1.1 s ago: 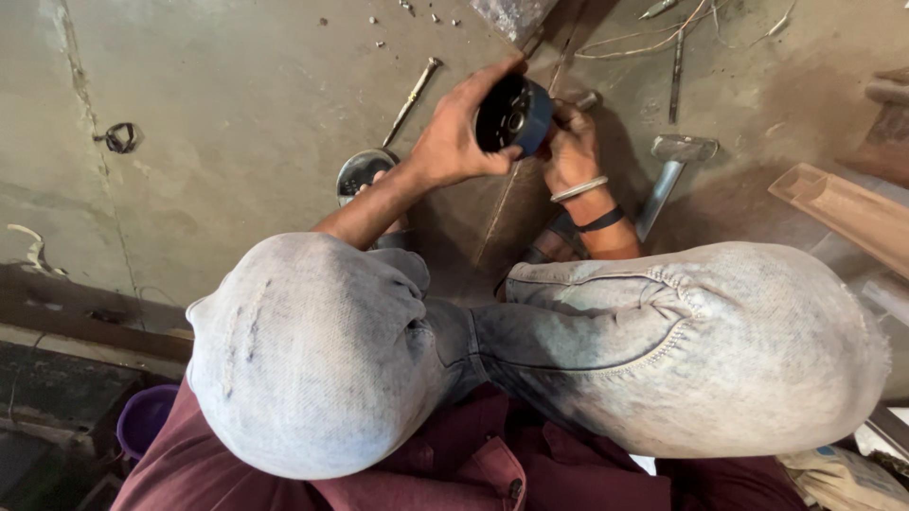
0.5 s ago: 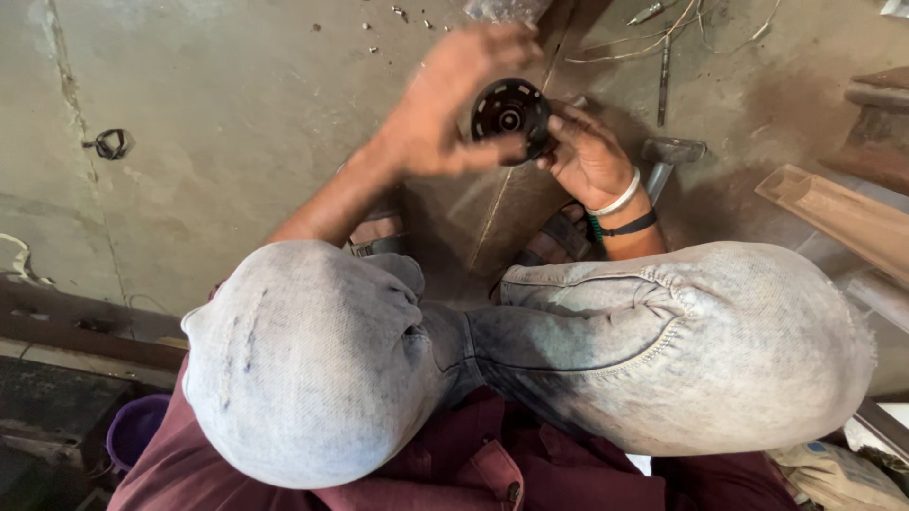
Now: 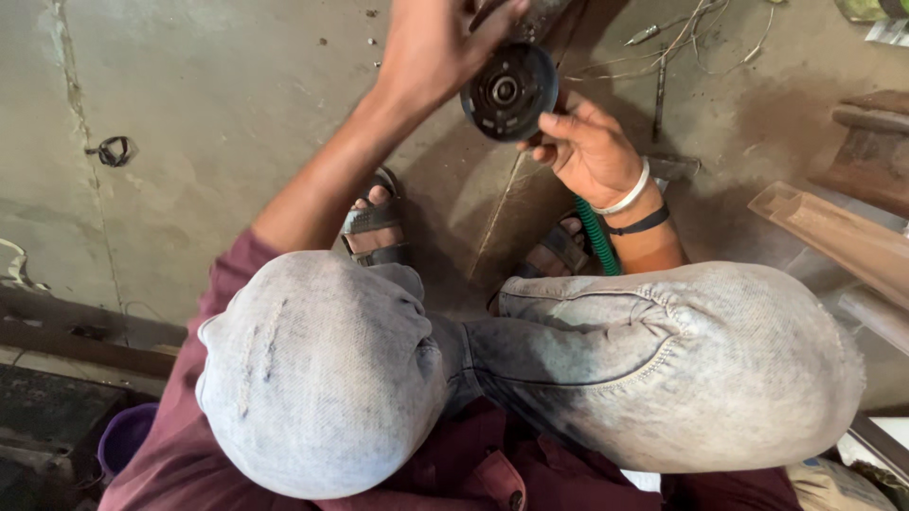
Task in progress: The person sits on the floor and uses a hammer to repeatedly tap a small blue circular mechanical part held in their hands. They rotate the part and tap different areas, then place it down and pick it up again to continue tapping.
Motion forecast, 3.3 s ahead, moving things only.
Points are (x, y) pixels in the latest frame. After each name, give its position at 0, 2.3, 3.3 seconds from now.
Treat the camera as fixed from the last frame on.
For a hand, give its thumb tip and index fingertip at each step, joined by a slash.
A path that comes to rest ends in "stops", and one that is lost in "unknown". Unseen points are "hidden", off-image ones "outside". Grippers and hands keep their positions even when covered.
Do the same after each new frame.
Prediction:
blue circular mechanical part: (508, 91) (517, 19) (516, 34)
green-handled hammer: (598, 238) (614, 38) (614, 75)
left hand: (516, 10)/outside (520, 61)/(499, 16) (524, 71)/(496, 36)
right hand: (551, 118)/(530, 99) (627, 61)/outside (620, 89)/(614, 36)

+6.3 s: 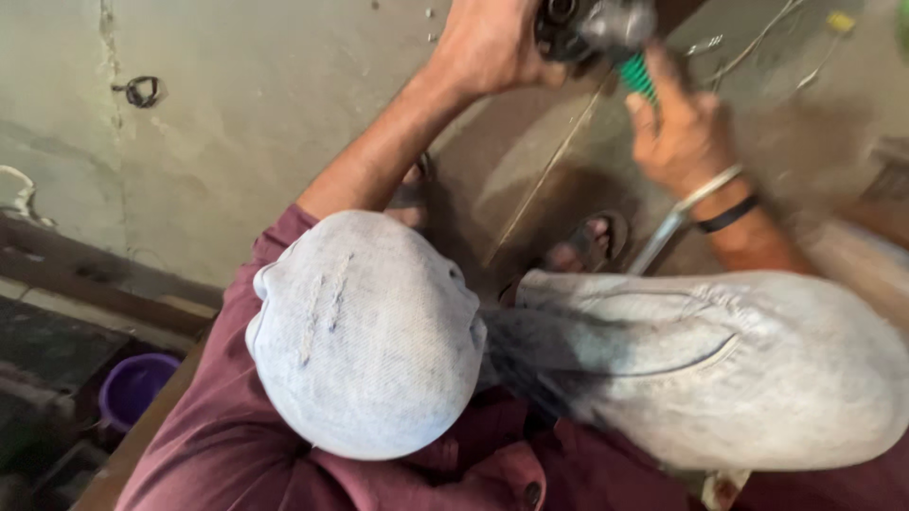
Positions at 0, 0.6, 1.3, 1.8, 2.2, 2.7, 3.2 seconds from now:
blue circular mechanical part: (568, 23) (562, 39) (541, 150) (526, 115) (526, 115) (506, 112) (482, 107)
green-handled hammer: (636, 74) (700, 111) hidden hidden hidden hidden (622, 241)
left hand: (551, 67)/(543, 15) (554, 73)/(544, 28) (533, 191)/(550, 103) (422, 54)/(419, 34) (482, 105)/(468, 73) (510, 156)/(494, 68) (492, 138)/(459, 63)
right hand: (646, 108)/(658, 60) (681, 135)/(709, 83) (565, 155)/(576, 127) (576, 129)/(582, 104) (576, 148)/(585, 132) (595, 142)/(602, 139) (594, 144)/(602, 136)

